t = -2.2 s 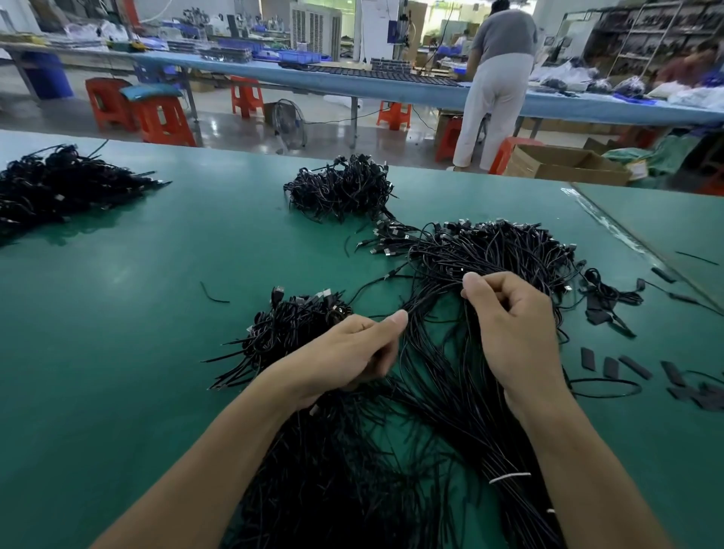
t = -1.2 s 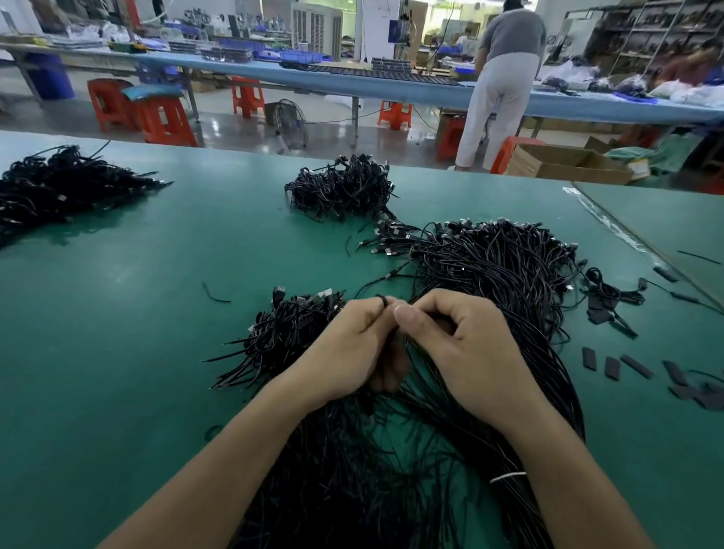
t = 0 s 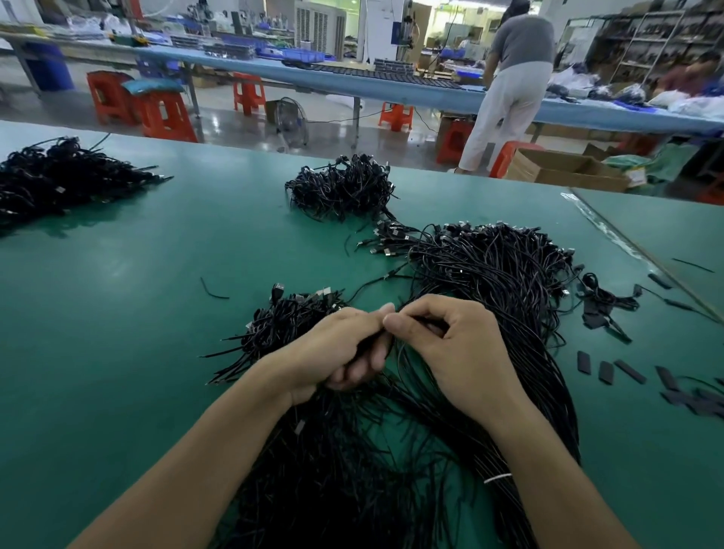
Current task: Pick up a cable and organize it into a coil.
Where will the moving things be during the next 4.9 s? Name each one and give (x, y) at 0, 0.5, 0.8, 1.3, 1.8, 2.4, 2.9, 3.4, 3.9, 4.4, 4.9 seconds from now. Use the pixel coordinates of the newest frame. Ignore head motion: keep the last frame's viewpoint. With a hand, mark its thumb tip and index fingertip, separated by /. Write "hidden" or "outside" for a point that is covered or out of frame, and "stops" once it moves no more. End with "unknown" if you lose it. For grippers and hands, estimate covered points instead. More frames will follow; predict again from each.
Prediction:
black USB cable: (371, 342) (368, 303) (389, 349) (388, 345) (390, 361) (393, 349) (370, 326) (370, 300) (361, 300) (394, 316) (392, 313)
black twist tie: hidden hidden hidden hidden hidden hidden hidden hidden hidden (408, 313) (373, 286)
left hand: (393, 302)/(379, 363) (367, 250)/(397, 260) (408, 300)/(394, 355) (405, 289)/(372, 346) (410, 301)/(370, 341) (402, 288)/(434, 334) (372, 288)/(373, 337) (366, 270)/(368, 321) (356, 262)/(358, 325) (395, 286)/(397, 326) (385, 271)/(428, 289)
right hand: (386, 316)/(390, 330) (381, 332)/(382, 360) (384, 346)/(393, 368) (401, 324)/(411, 322) (395, 323)/(409, 332) (399, 308)/(412, 316) (369, 405)/(384, 373) (377, 420)/(377, 407) (387, 415)/(382, 389) (417, 303)/(411, 299) (400, 321)/(389, 323)

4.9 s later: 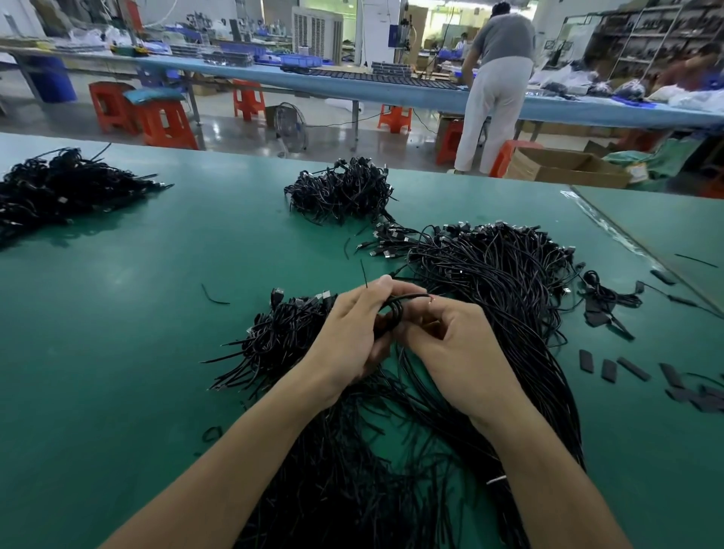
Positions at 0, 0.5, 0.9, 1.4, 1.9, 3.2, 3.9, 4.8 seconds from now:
black USB cable: (389, 315) (384, 307) (373, 353) (381, 340) hidden (403, 352) (400, 338) (425, 267)
black twist tie: (370, 289) (360, 290) hidden hidden hidden hidden hidden (428, 300)
left hand: (381, 273)/(424, 291) (376, 270)/(365, 325) (384, 329)/(371, 362) (434, 366)/(404, 366) (406, 391)/(396, 381) (415, 368)/(398, 373) (418, 303)/(429, 316) (422, 305)/(410, 259)
right hand: (397, 323)/(386, 325) (381, 327)/(375, 326) (372, 335)/(372, 336) (385, 326)/(380, 332) (379, 343)/(381, 352) (415, 335)/(402, 339) (424, 303)/(418, 303) (433, 289)/(461, 294)

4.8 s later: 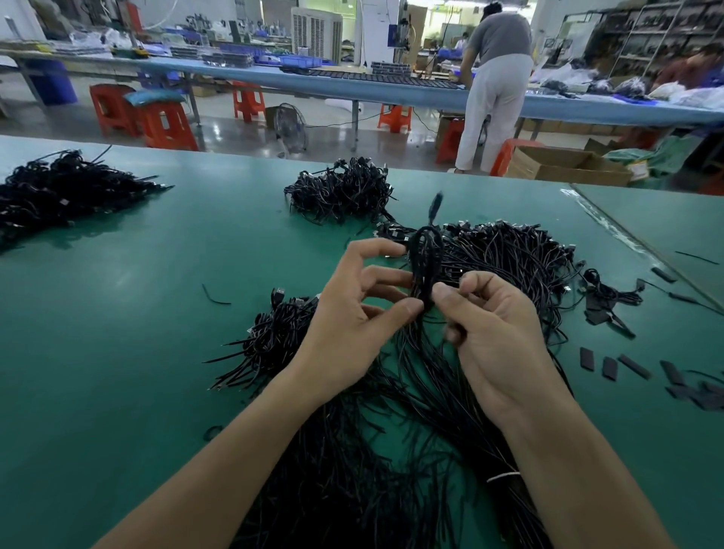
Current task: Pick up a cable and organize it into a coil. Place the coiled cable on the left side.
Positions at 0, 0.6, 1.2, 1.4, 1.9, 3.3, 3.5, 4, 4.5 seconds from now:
black USB cable: (424, 266) (398, 317) (407, 309) (409, 321) (426, 276) (375, 305) (338, 312) (332, 310) (313, 312)
black twist tie: (428, 299) (410, 313) (412, 311) (416, 315) (429, 309) hidden hidden hidden hidden
left hand: (422, 303)/(409, 259) (404, 317)/(400, 301) (414, 329)/(415, 300) (403, 310)/(419, 303) (426, 313)/(430, 327) (361, 318)/(368, 319) (319, 316)/(334, 310) (356, 325)/(334, 321) (405, 327)/(391, 282)
right hand: (432, 288)/(460, 293) (410, 311)/(426, 314) (415, 308)/(451, 313) (421, 301)/(459, 306) (432, 294)/(461, 301) (410, 327)/(420, 328) (414, 389)/(429, 376) (427, 403)/(425, 393) (420, 339)/(427, 361)

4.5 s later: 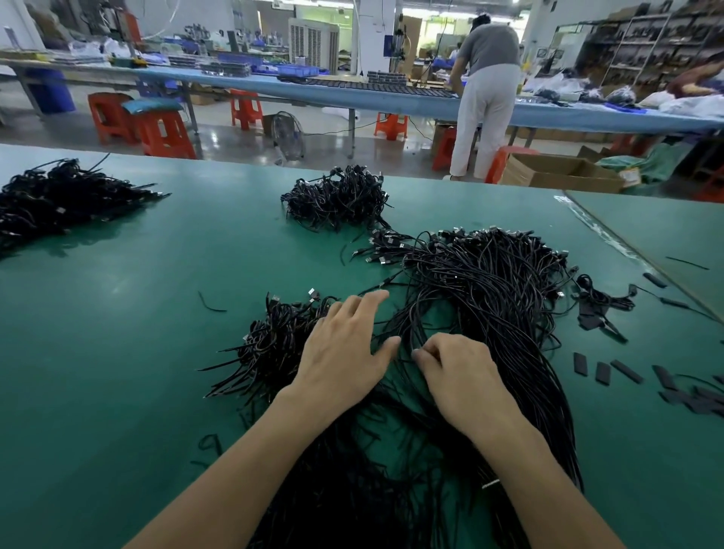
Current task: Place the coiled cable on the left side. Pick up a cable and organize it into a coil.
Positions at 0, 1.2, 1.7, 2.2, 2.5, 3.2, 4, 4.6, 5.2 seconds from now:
black USB cable: (414, 345) (429, 312) (398, 289) (394, 315) (345, 334) (396, 234) (409, 303) (470, 297) (372, 326)
left hand: (399, 333)/(385, 288) (431, 324)/(445, 341) (364, 247)/(378, 301) (401, 301)/(398, 323) unknown
right hand: (414, 345)/(421, 367) (380, 297)/(390, 314) (437, 304)/(439, 333) (401, 282)/(437, 341) (355, 315)/(400, 370) (461, 239)/(391, 309) (438, 284)/(431, 315) (515, 269)/(491, 292) (389, 341)/(384, 358)

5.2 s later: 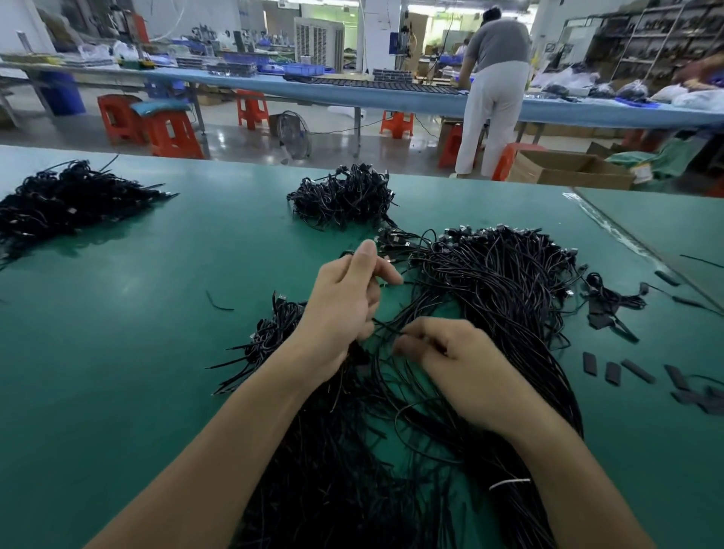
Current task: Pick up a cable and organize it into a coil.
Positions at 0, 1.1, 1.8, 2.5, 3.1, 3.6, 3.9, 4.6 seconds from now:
black USB cable: (378, 325) (422, 304) (408, 334) (390, 303) (410, 354) (424, 336) (413, 351) (397, 357)
left hand: (366, 240)/(398, 278) (432, 272)/(409, 340) (426, 285)/(436, 363) (384, 238)/(425, 242) (435, 311)/(439, 388) (422, 293)/(395, 352) (423, 297)/(392, 348) (404, 278)/(432, 368)
right hand: (395, 340)/(390, 356) (446, 279)/(438, 300) (413, 298)/(419, 335) (393, 328)/(405, 362) (430, 306)/(445, 308) (436, 323)/(437, 325) (418, 315)/(431, 323) (400, 312)/(412, 319)

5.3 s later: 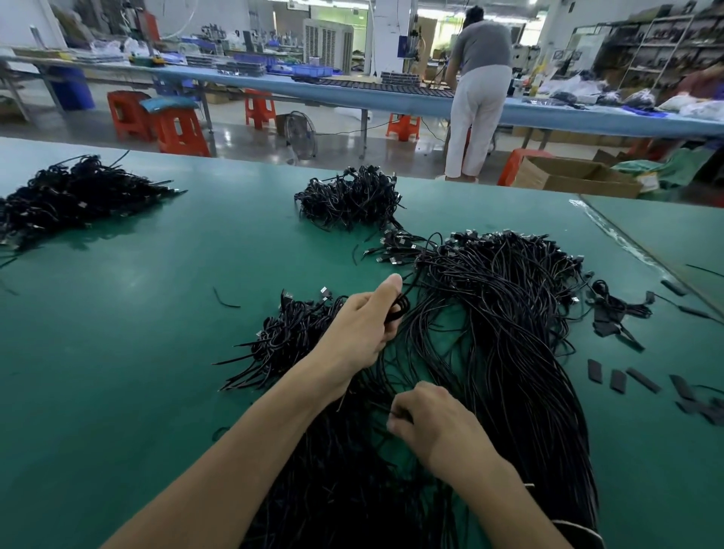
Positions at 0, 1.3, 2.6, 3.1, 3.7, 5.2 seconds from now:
black USB cable: (397, 308) (397, 309) (400, 339) (410, 358) (427, 357) (411, 364)
black twist tie: (388, 412) (369, 284) hidden hidden hidden hidden
left hand: (400, 274)/(392, 326) (389, 262)/(428, 311) (419, 285)/(408, 338) (432, 400)/(440, 380) (417, 379)/(441, 357) unknown
right hand: (386, 412)/(392, 419) (402, 334)/(394, 333) (407, 323)/(406, 329) (405, 348)/(414, 339) (408, 352)/(406, 352) (403, 351)/(404, 348)

